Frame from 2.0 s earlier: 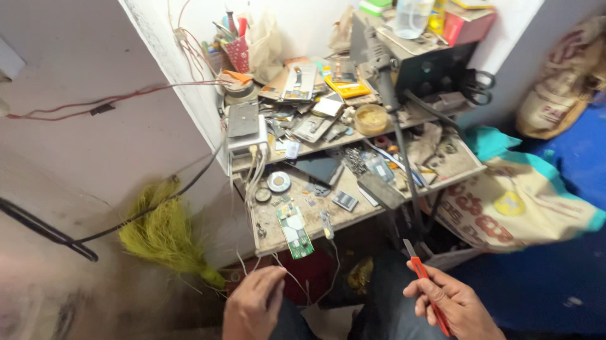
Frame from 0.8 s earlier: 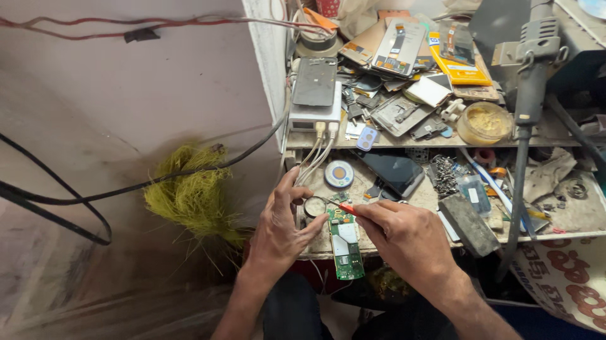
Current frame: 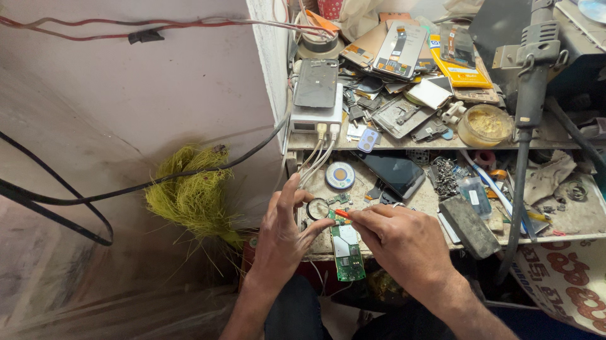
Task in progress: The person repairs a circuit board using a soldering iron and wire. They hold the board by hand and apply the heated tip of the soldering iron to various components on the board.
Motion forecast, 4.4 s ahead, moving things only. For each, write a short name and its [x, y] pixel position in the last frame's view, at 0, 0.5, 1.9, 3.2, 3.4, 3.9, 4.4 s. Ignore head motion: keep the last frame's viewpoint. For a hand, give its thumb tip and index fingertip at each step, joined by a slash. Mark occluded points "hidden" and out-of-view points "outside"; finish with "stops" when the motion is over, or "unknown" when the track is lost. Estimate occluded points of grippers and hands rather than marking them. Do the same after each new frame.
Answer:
orange utility knife: [347, 216] [372, 224] [391, 307] [352, 196] [347, 194] [342, 194] [363, 202]
small round paste tin: [317, 209] [315, 206] [322, 194] stops
left hand: [333, 226]/[296, 175] [326, 219]/[297, 175] [328, 264]/[351, 255] [330, 200]/[311, 177] [333, 200]/[312, 181] [334, 203]/[310, 186] [335, 206]/[313, 184]
right hand: [353, 226]/[353, 216] [373, 230]/[369, 215] [394, 319]/[394, 307] [355, 200]/[354, 194] [350, 200]/[351, 195] [347, 199]/[348, 196] [367, 208]/[366, 199]

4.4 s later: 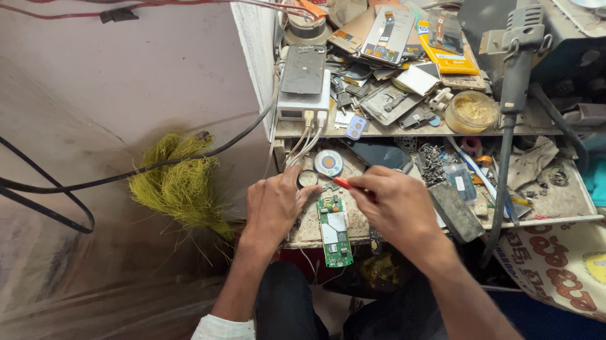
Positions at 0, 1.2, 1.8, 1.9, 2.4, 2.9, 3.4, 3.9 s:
orange utility knife: [348, 186] [417, 258] [476, 205] [467, 196] [467, 172] [469, 189] [478, 204] [478, 204]
left hand: [322, 192]/[300, 170] [379, 257]/[375, 207] [365, 283]/[359, 255] [361, 308]/[355, 292] [324, 331]/[319, 330] [316, 326]/[312, 329] [309, 329]/[307, 322] [294, 308]/[292, 300]
right hand: [353, 192]/[352, 184] [421, 269]/[416, 250] [483, 219]/[488, 203] [474, 206]/[477, 192] [470, 178]/[478, 173] [462, 194]/[468, 184] [367, 184]/[367, 174] [325, 173]/[331, 150]

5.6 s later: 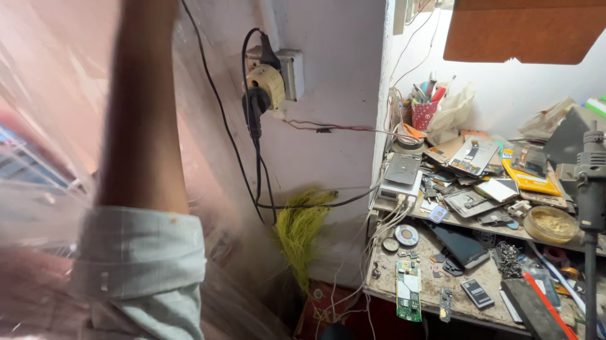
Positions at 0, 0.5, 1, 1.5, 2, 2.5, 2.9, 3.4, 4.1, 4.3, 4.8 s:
orange utility knife: [548, 305] [548, 305] [548, 305] [548, 305] [548, 305] [548, 305] [508, 267] [505, 268] [532, 264] [511, 285] [504, 298]
blue-handled soldering iron: hidden hidden hidden hidden outside outside outside [430, 339] [427, 335] stops

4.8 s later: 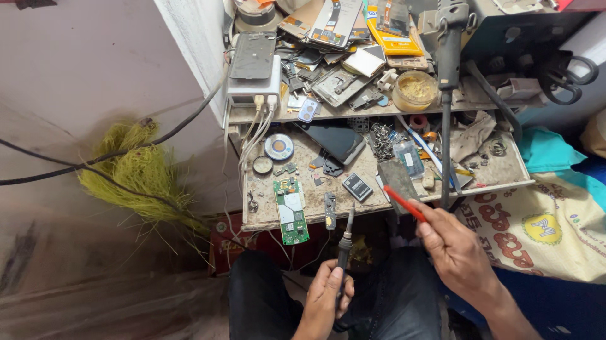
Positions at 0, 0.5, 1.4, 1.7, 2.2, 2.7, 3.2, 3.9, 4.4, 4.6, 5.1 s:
orange utility knife: [410, 208] [404, 195] [393, 214] [401, 207] [395, 221] [430, 162] [408, 168] stops
blue-handled soldering iron: [344, 253] [340, 252] [346, 255] [346, 255] [346, 257] [352, 263] [348, 267] [380, 232] [335, 194] [329, 192] [327, 192]
left hand: [337, 269]/[349, 268] [329, 267]/[348, 270] [349, 276]/[341, 264] [353, 276]/[340, 262] [347, 267]/[352, 259] [352, 283]/[351, 265] [353, 295]/[332, 267] [270, 225]/[284, 202] [284, 215]/[300, 199] [280, 223]/[298, 194] [269, 220]/[280, 191]
right hand: [420, 227]/[412, 205] [413, 217]/[408, 198] [412, 225]/[407, 201] [413, 229]/[407, 206] [416, 233]/[410, 207] [434, 183]/[442, 159] [415, 190]/[424, 173] [361, 224]/[369, 198] [320, 182]/[328, 167] [316, 182]/[321, 167] [313, 183]/[319, 165]

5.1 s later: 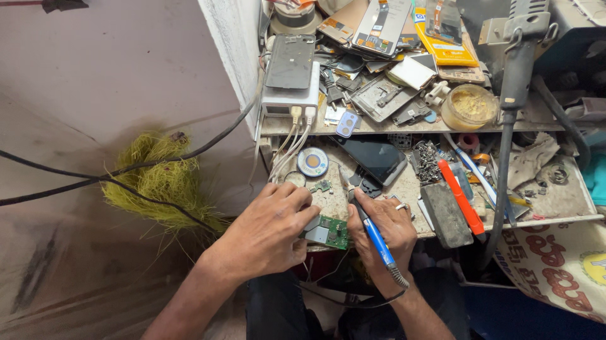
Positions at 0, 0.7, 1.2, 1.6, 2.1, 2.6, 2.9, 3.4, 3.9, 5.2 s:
blue-handled soldering iron: [365, 219] [365, 219] [406, 224] [381, 249] [410, 261] [419, 269] [416, 269] stops
right hand: [349, 206]/[358, 188] [349, 206]/[356, 188] [388, 220]/[398, 201] [362, 258]/[369, 237] [406, 265]/[403, 239] [411, 270]/[411, 254] [409, 271]/[408, 255] [405, 269]/[405, 255] stops

